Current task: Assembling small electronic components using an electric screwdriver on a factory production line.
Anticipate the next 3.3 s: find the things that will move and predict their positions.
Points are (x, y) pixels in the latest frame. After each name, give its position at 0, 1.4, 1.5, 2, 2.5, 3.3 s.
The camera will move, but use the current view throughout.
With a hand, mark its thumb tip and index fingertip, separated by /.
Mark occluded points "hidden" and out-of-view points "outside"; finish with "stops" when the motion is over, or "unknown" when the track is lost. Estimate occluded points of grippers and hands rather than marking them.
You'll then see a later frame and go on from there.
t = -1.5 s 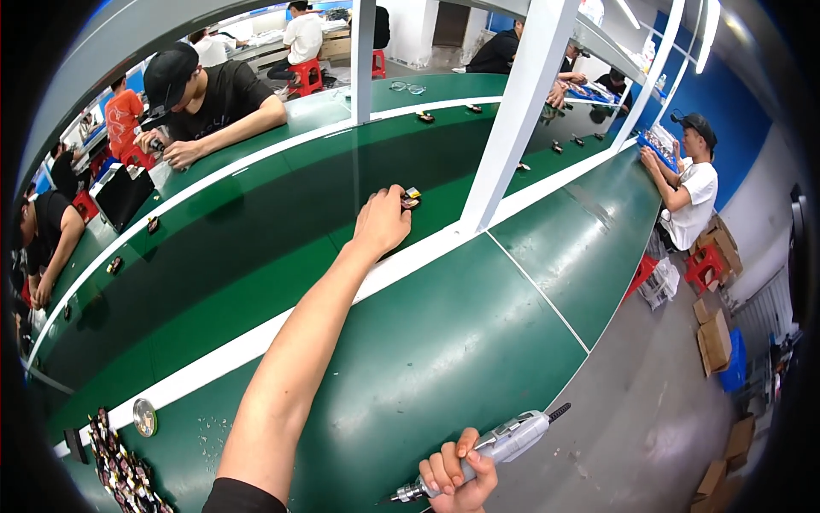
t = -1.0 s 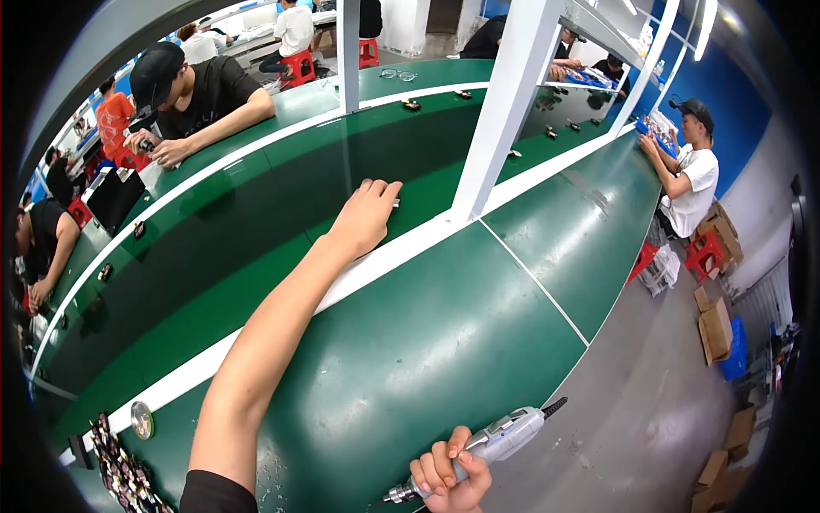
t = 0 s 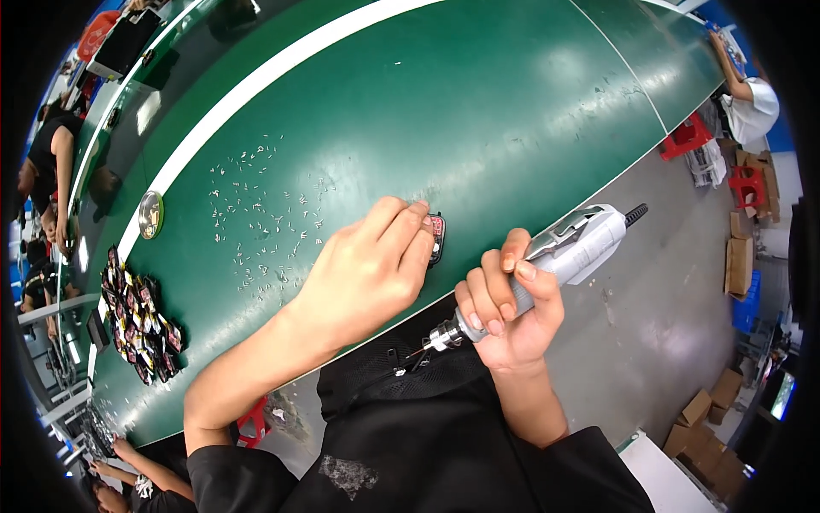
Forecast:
silver electric screwdriver: (536, 273) (573, 204) (567, 205) (574, 215) (577, 225) (518, 216)
small black electronic module with battery: (433, 239) (449, 266) (450, 267) (457, 262) (346, 271) hidden
left hand: (409, 254)/(425, 223) (404, 290)/(431, 254) (404, 292)/(430, 255) (417, 286)/(437, 252) (331, 313)/(336, 277) (204, 267)/(194, 246)
right hand: (528, 260)/(514, 265) (609, 172)/(571, 171) (603, 173)/(566, 177) (549, 200)/(538, 215) (586, 222)/(577, 211) (524, 190)/(515, 195)

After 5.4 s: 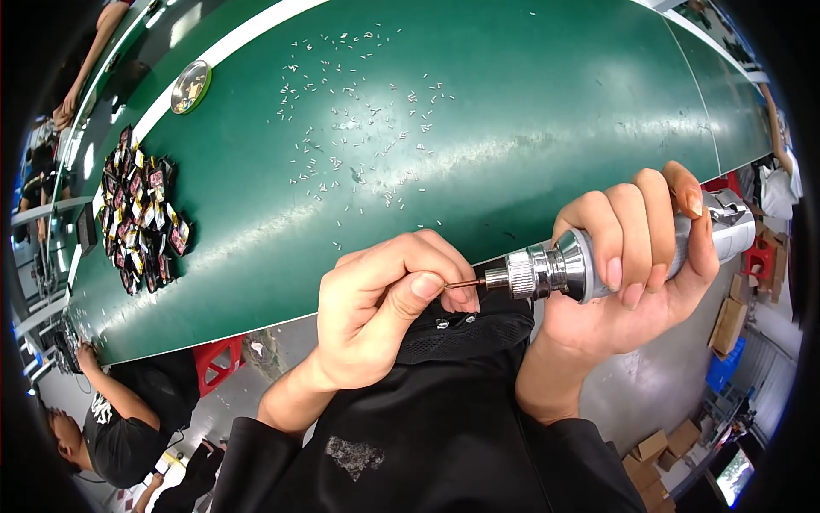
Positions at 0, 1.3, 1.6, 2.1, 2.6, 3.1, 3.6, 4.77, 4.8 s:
silver electric screwdriver: (628, 255) (659, 204) (677, 184) (681, 188) (679, 187) (678, 187) (640, 247) (709, 202) (707, 201)
small black electronic module with battery: hidden outside outside outside outside (630, 123) (585, 194) (574, 205) (573, 205)
left hand: (437, 273)/(460, 289) (355, 129)/(322, 161) outside outside outside (515, 163)/(569, 121) (513, 207)/(539, 184) (497, 237)/(535, 200) (496, 238)/(535, 201)
right hand: (712, 221)/(697, 204) (669, 176)/(661, 175) (682, 163)/(674, 163) (675, 178)/(666, 172) (671, 178)/(662, 175) (687, 171)/(681, 169) (648, 226)/(639, 227) (728, 186)/(710, 173) (724, 182)/(706, 171)

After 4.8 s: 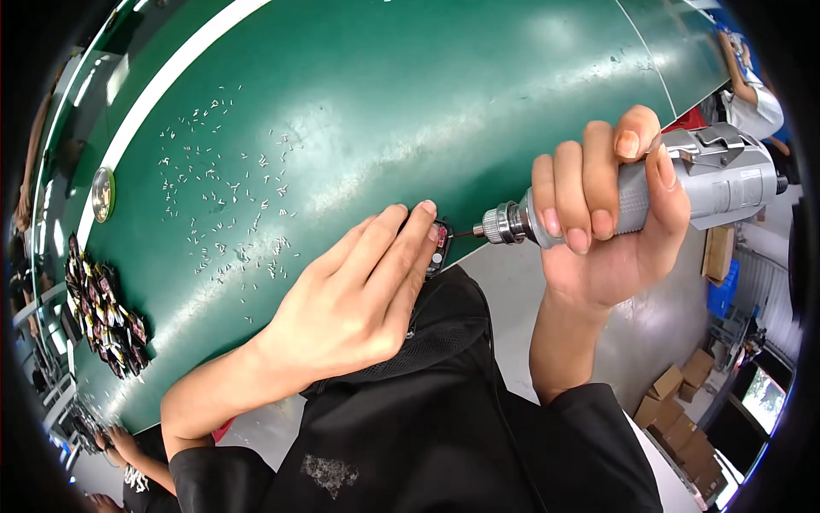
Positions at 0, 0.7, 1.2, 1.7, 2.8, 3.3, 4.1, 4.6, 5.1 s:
silver electric screwdriver: (641, 198) (635, 212) (636, 235) (530, 184) (528, 192) (522, 196) (536, 222) (508, 342) (515, 359)
small black electronic module with battery: (438, 246) (438, 242) (404, 278) hidden hidden hidden hidden hidden hidden
left hand: (391, 274)/(420, 228) (402, 269)/(427, 225) (398, 284)/(406, 250) (88, 343)/(71, 326) (171, 227)/(165, 213) (164, 227)/(164, 206) (293, 314)/(281, 309) (326, 352)/(349, 349) (347, 328)/(351, 334)
right hand: (669, 162)/(634, 156) (602, 171)/(575, 194) (607, 254)/(587, 222) (537, 163)/(528, 167) (544, 154)/(532, 162) (544, 151)/(532, 160) (574, 172)/(551, 173) (639, 315)/(603, 292) (637, 347)/(599, 328)

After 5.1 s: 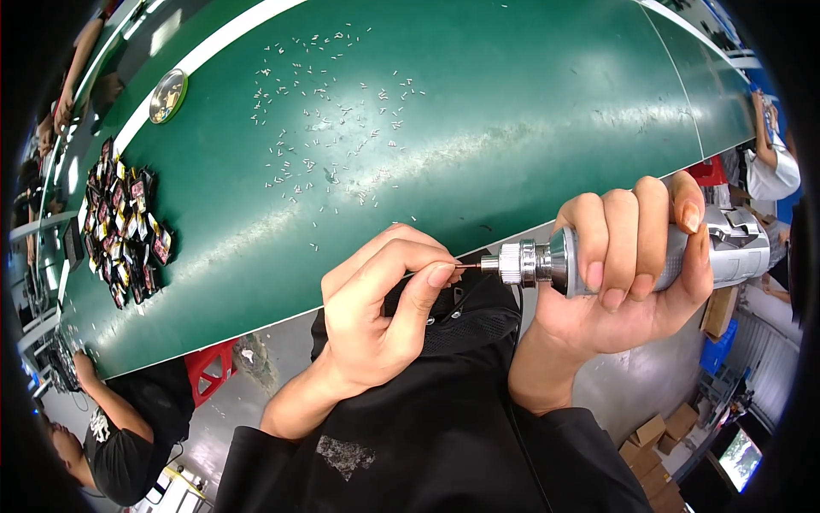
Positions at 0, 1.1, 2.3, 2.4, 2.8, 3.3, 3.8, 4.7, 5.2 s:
silver electric screwdriver: (634, 258) (637, 152) (634, 153) (636, 152) (638, 150) (647, 165) (627, 227) (695, 231) (690, 179)
small black electronic module with battery: hidden hidden hidden outside outside (627, 56) (602, 131) (572, 189) (563, 195)
left hand: (443, 259)/(446, 265) (437, 357)/(423, 353) outside outside outside (537, 109)/(565, 75) (533, 149)/(549, 131) (518, 217)/(545, 181) (508, 213)/(542, 180)
right hand: (712, 236)/(692, 218) (629, 128)/(623, 129) (631, 144)/(623, 141) (632, 146)/(623, 142) (630, 147)/(621, 142) (648, 160)/(637, 160) (621, 215)/(616, 213) (707, 223)/(696, 207) (716, 167)/(700, 154)

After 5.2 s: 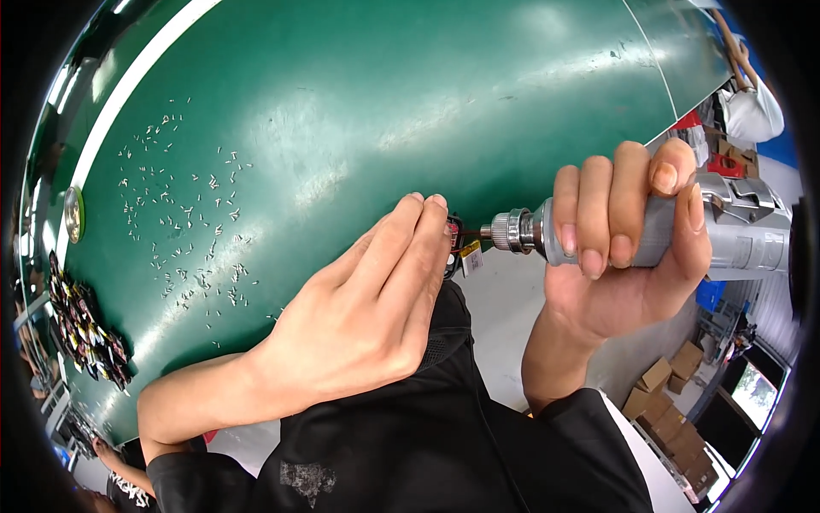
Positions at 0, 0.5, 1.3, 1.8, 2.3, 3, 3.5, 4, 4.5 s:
silver electric screwdriver: (653, 228) (657, 232) (653, 253) (520, 215) (521, 208) (518, 210) (516, 249) (498, 407) (483, 397)
small black electronic module with battery: (456, 246) (460, 248) (287, 300) hidden hidden hidden hidden hidden hidden
left hand: (394, 273)/(427, 229) (402, 280)/(432, 233) (282, 318)/(275, 280) (74, 350)/(56, 336) (139, 244)/(127, 231) (134, 255)/(125, 248) (262, 345)/(246, 343) (269, 377)/(295, 390) (279, 381)/(316, 400)
right hand: (704, 202)/(676, 187) (688, 198)/(647, 212) (693, 249)/(663, 228) (521, 180)/(508, 183) (542, 167)/(525, 176) (544, 171)/(527, 180) (563, 194)/(543, 204) (646, 407)/(616, 380) (632, 395)/(597, 378)

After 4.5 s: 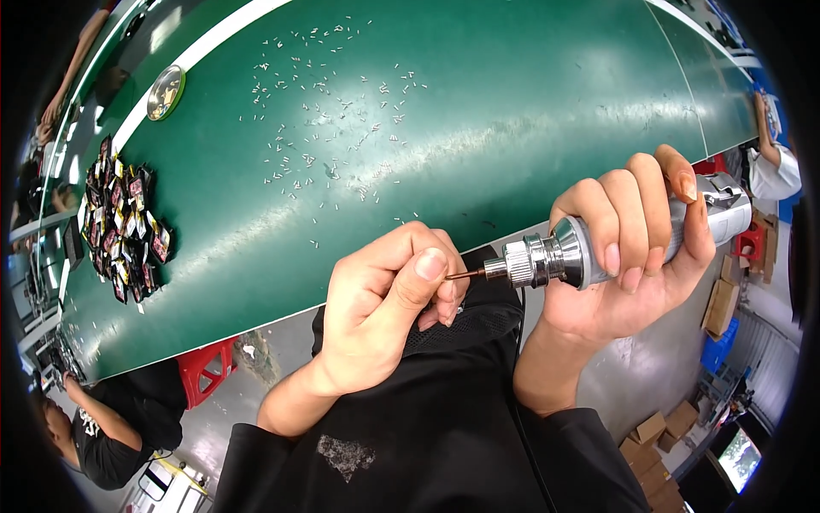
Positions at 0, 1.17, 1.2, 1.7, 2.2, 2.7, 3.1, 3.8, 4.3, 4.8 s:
silver electric screwdriver: (628, 239) (638, 181) (636, 183) (627, 157) (634, 160) (636, 165) (620, 211) (615, 217) (700, 179) (683, 163)
small black electronic module with battery: hidden outside outside outside outside (601, 54) (585, 128) (575, 165) (571, 177) (561, 176)
left hand: (431, 248)/(444, 291) (346, 225)/(349, 230) (344, 216)/(342, 223) outside outside (517, 108)/(541, 69) (513, 152)/(531, 128) (504, 203)/(535, 170) (491, 205)/(530, 175) (487, 211)/(527, 177)
right hand: (707, 208)/(691, 189) (642, 168)/(634, 169) (640, 161)/(632, 163) (635, 135)/(627, 134) (631, 145)/(624, 144) (641, 150)/(631, 150) (611, 196)/(599, 196) (598, 209)/(591, 206) (721, 165)/(703, 152) (700, 146)/(679, 138)

